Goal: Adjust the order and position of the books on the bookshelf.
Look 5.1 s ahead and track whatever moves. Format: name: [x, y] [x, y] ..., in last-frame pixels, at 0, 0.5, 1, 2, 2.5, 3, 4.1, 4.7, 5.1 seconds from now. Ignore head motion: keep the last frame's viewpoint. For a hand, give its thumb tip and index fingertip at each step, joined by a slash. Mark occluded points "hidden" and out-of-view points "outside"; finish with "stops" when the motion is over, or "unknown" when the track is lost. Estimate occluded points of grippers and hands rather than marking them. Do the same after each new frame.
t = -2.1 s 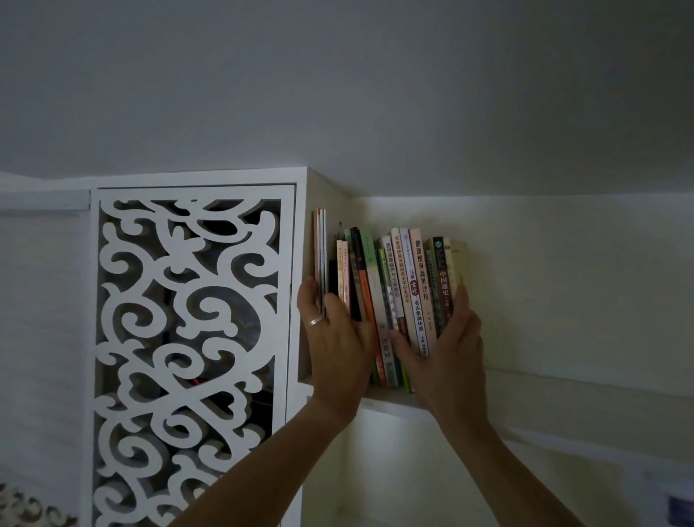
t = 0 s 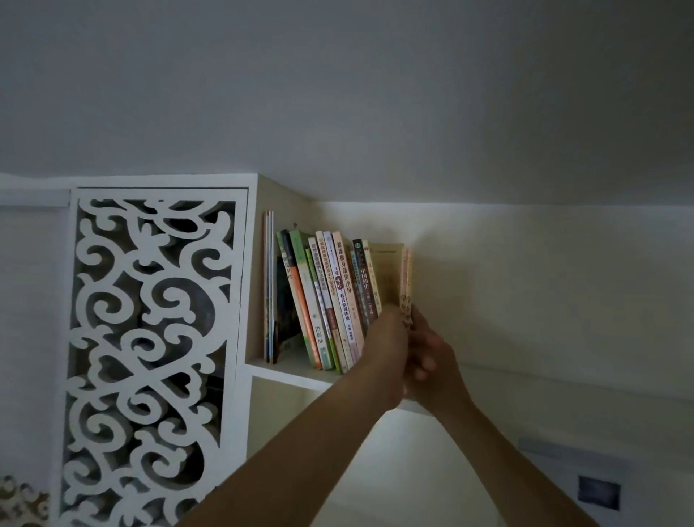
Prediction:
olive history book with dark brown spine: [365, 285] [365, 285] [387, 286] [363, 297] [323, 277] [323, 277] [323, 277] [285, 281] [300, 283]
pair of thin peach books: [407, 288] [387, 311] [414, 295] [385, 297] [371, 280] hidden [372, 303] [334, 291] [332, 289]
thin orange-covered book: [357, 288] hidden hidden [355, 303] [332, 312] [359, 297] [375, 299] [338, 288] [338, 286]
pale yellow book: [376, 280] [376, 280] [391, 288] [370, 293] [337, 281] [337, 281] [337, 281] [292, 282] [300, 281]
book with pale pink spine: [349, 293] [349, 293] [349, 293] [349, 293] [349, 293] [349, 293] [349, 293] [317, 288] [320, 289]
lavender-white book with red emblem: [340, 291] [340, 291] [340, 291] [340, 291] [340, 291] [340, 291] [340, 291] [314, 285] [321, 287]
cream book with orange lettering: [331, 288] [331, 288] [331, 288] [331, 288] [331, 288] [331, 288] [331, 288] [295, 278] [307, 282]
book with white and brown spine: [323, 288] [323, 288] [323, 288] [323, 288] [323, 288] [323, 288] [323, 288] [294, 271] [302, 273]
book with green and white spine: [311, 299] [311, 299] [311, 299] [311, 299] [311, 299] [311, 299] [296, 269] [272, 261] [269, 260]
book with orange and black spine: [301, 299] [301, 299] [301, 299] [301, 299] [301, 299] [301, 299] [293, 274] [280, 269] [280, 272]
left hand: [392, 310]/[420, 319] [349, 282]/[346, 263] [380, 299]/[345, 251] [353, 252]/[343, 247] [334, 264]/[332, 299] [300, 261]/[337, 267] [350, 315]/[292, 282] [310, 322]/[290, 289] [314, 321]/[307, 291]

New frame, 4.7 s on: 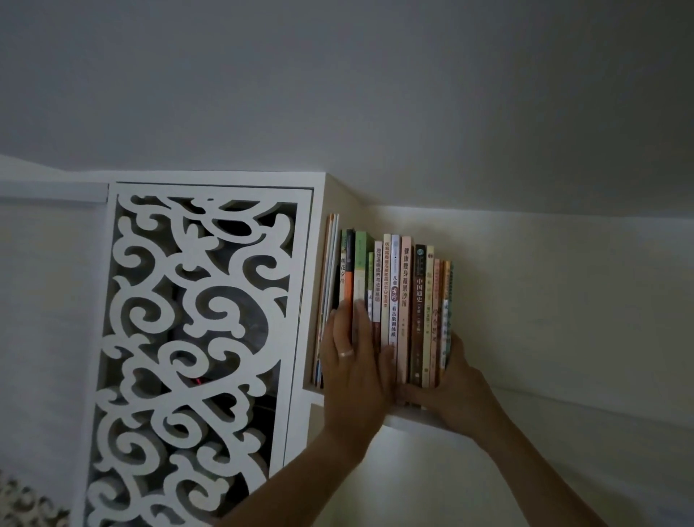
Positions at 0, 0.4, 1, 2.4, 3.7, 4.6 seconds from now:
olive history book with dark brown spine: [418, 313] [429, 314] [417, 290] stops
pair of thin peach books: [436, 317] [447, 318] [419, 323] stops
thin orange-covered book: [445, 315] [454, 315] [428, 326] stops
thin blue and green books: [370, 288] [370, 288] hidden [379, 287] [486, 297] [459, 331]
pale yellow book: [428, 315] [438, 314] [424, 281] stops
book with pale pink spine: [404, 310] [418, 314] [432, 297] stops
lavender-white book with red emblem: [394, 304] [406, 308] [387, 272] stops
cream book with orange lettering: [385, 299] [398, 303] [377, 270] stops
book with white and brown spine: [377, 288] [389, 292] stops
book with green and white spine: [360, 277] [359, 276] [361, 252] stops
book with orange and black spine: [349, 283] [347, 286] hidden hidden [349, 312] [349, 312]
left hand: [383, 346]/[358, 306] [385, 344]/[376, 308] [384, 303]/[366, 264] [392, 302]/[367, 272] [483, 316]/[469, 297] [455, 310]/[445, 313]
right hand: [390, 392]/[434, 321] [404, 396]/[455, 307] [405, 394]/[445, 311] [406, 363]/[436, 309] [466, 404]/[476, 348] [441, 393]/[449, 335]

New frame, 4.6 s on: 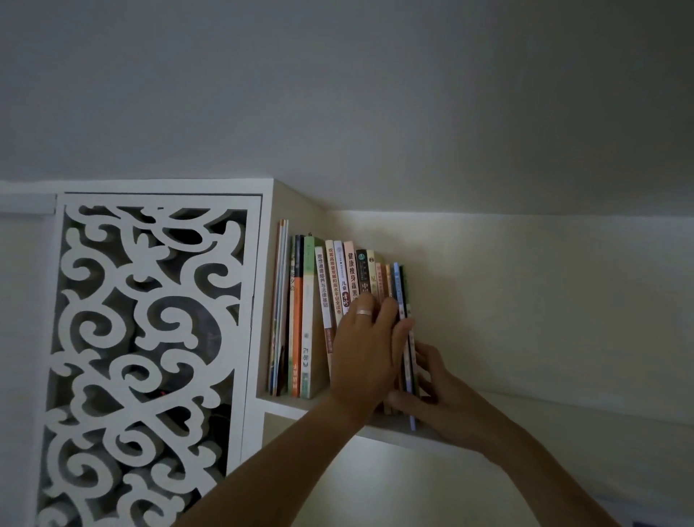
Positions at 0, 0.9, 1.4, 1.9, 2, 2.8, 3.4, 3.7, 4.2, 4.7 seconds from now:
thin orange-covered book: [389, 283] [389, 283] [389, 283] [389, 283] [389, 283] [389, 283] [375, 330] [408, 311] [425, 301] [412, 310]
thin blue and green books: [406, 331] [390, 321] [391, 326] [396, 331] [402, 334] [432, 306] [433, 298] [434, 304] [445, 302] [426, 309]
book with white and brown spine: [324, 293] [314, 269] [318, 281] stops
book with green and white spine: [308, 315] [302, 259] [307, 294] stops
book with orange and black spine: [297, 315] [294, 258] [297, 302] stops
left hand: [399, 310]/[395, 315] [329, 319]/[321, 284] [357, 335]/[334, 288] [371, 355]/[384, 314] [371, 357]/[387, 314] [372, 358]/[382, 318] [376, 356]/[362, 318] [371, 357]/[362, 324] [372, 357]/[362, 323] [356, 347]/[353, 322]
right hand: [389, 394]/[401, 336] [332, 390]/[372, 324] [363, 369]/[392, 323] [390, 362]/[395, 335] [406, 357]/[403, 343] [412, 347]/[438, 299] [377, 350]/[423, 298] [401, 355]/[411, 308] [395, 361]/[422, 308] [366, 362]/[399, 309]

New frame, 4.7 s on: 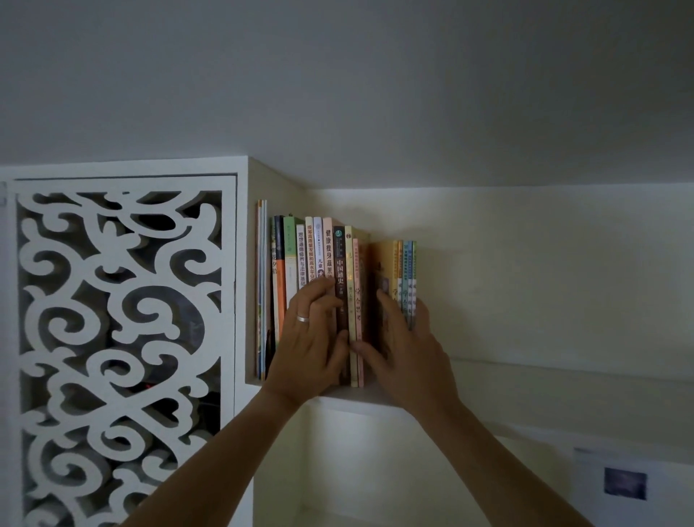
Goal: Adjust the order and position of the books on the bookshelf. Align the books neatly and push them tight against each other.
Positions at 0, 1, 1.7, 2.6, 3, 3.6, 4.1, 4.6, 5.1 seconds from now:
olive history book with dark brown spine: [340, 288] [340, 288] [340, 288] [340, 288] [340, 288] [340, 288] [372, 305] [354, 286] [387, 297]
pair of thin peach books: [360, 304] [378, 298] [370, 303] [388, 294] [383, 287] [385, 288] [385, 289] [386, 285] [381, 283]
thin orange-covered book: [400, 285] [386, 294] [378, 298] [396, 277] [391, 287] stops
thin blue and green books: [412, 285] [398, 276] [387, 275] [409, 277] [404, 287] stops
pale yellow book: [351, 299] [367, 298] [364, 303] [386, 300] [383, 302] [400, 321] stops
left hand: [344, 327]/[340, 301] [347, 283]/[339, 237] [350, 267]/[337, 243] [372, 275]/[349, 222] [355, 276]/[331, 245] [349, 285]/[341, 270] [346, 255]/[341, 227] [346, 290]/[340, 293] [314, 288]/[294, 244]
right hand: [354, 341]/[385, 286] [368, 342]/[397, 283] [370, 328]/[384, 281] [374, 338]/[398, 284] [371, 341]/[374, 287] [367, 342]/[369, 293] [372, 341]/[376, 292] [367, 342]/[371, 296] [372, 348]/[377, 299]

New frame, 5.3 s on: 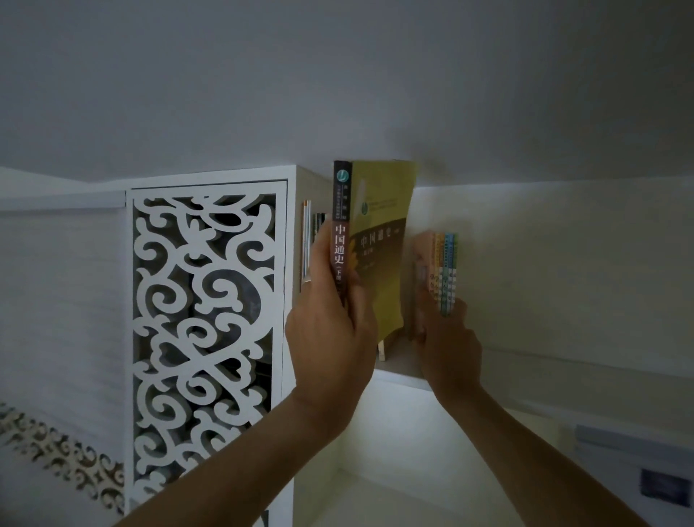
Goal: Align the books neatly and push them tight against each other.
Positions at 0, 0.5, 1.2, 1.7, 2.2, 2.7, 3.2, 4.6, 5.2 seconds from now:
olive history book with dark brown spine: [367, 252] [392, 260] [374, 257] [365, 271] [365, 271] [365, 271] [383, 267] [389, 276] [405, 269]
pair of thin peach books: [429, 272] [452, 266] [406, 286] [395, 287] [384, 286] [386, 287] [406, 266] [412, 282] [431, 276]
thin orange-covered book: [439, 274] [460, 271] [412, 283] [403, 287] [392, 286] [393, 287] [411, 266] [417, 279] [436, 272]
thin blue and green books: [451, 274] [472, 276] [422, 279] [414, 287] [401, 276] [404, 268] [421, 269] [426, 275] [445, 266]
pale yellow book: [381, 282] [381, 282] [381, 282] [381, 282] [381, 282] [381, 282] [381, 282] [363, 269] [379, 268]
book with pale pink spine: [358, 239] [358, 239] [358, 239] [358, 239] [358, 239] [358, 239] [358, 239] [372, 280] [388, 278]
lavender-white book with red emblem: [343, 243] [343, 243] [343, 243] [343, 243] [343, 243] [343, 243] [343, 243] [343, 243] [354, 275]
left hand: [349, 272]/[336, 229] [384, 278]/[367, 255] [386, 309]/[368, 260] [391, 295]/[373, 259] [361, 301]/[354, 271] [369, 305]/[357, 274] [371, 309]/[357, 274] [386, 317]/[353, 273] [373, 311]/[353, 271]
right hand: [418, 324]/[425, 285] [432, 326]/[453, 274] [393, 330]/[437, 266] [390, 341]/[421, 276] [362, 341]/[401, 270] [368, 338]/[401, 271] [380, 334]/[398, 272] [382, 310]/[439, 263] [393, 306]/[452, 267]

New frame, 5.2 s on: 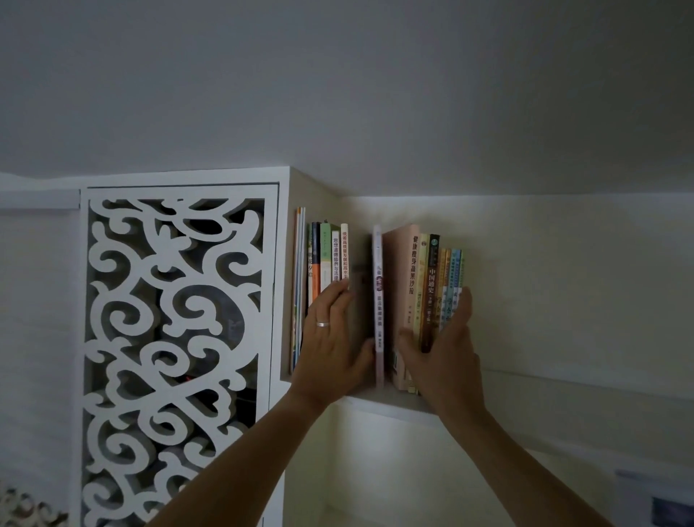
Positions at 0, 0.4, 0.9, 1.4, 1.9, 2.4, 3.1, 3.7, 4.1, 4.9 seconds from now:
olive history book with dark brown spine: [430, 293] [415, 299] [418, 296] [420, 298] [421, 296] [415, 298] [387, 301] [385, 264] [383, 240] [383, 240]
thin pink picture book: hidden hidden [354, 295] [359, 309] [355, 333] [354, 325] [344, 334] [428, 267] [422, 320] [434, 311]
pair of thin peach books: [441, 296] [426, 296] [428, 296] [428, 295] [428, 293] [422, 298] [397, 301] hidden hidden [399, 316]
thin orange-covered book: [447, 291] [431, 291] [434, 290] [434, 291] [432, 289] [426, 292] [403, 293] hidden hidden [406, 316]
thin blue and green books: [458, 285] [441, 285] [445, 285] [445, 283] [444, 280] [438, 283] [412, 285] hidden hidden [419, 317]
pale yellow book: [421, 299] [406, 299] [410, 298] [410, 298] [409, 296] [405, 298] [377, 301] [375, 266] [374, 241] [374, 241]
book with pale pink spine: [408, 302] [395, 302] [396, 301] [399, 298] [402, 296] [396, 298] [369, 301] [366, 236] stops
lavender-white book with red emblem: [378, 304] [382, 301] [386, 301] [390, 298] [392, 295] [386, 297] [359, 297] [356, 276] stops
cream book with orange lettering: [345, 255] [352, 261] [379, 301] [380, 298] [382, 295] [377, 297] [352, 286] [355, 265] stops
left hand: [376, 334]/[353, 289] [376, 336]/[361, 294] [375, 334]/[354, 293] [358, 269]/[348, 231] [351, 261]/[348, 238] [347, 255]/[336, 274] [342, 260]/[339, 281] [442, 319]/[440, 282] [393, 377]/[426, 367] [365, 338]/[362, 294]
right hand: [399, 329]/[465, 286] [372, 338]/[455, 284] [385, 326]/[460, 284] [374, 339]/[459, 286] [373, 339]/[460, 287] [372, 337]/[453, 288] [357, 335]/[429, 286] [448, 296]/[426, 296] [444, 316]/[434, 306] [428, 323]/[433, 301]

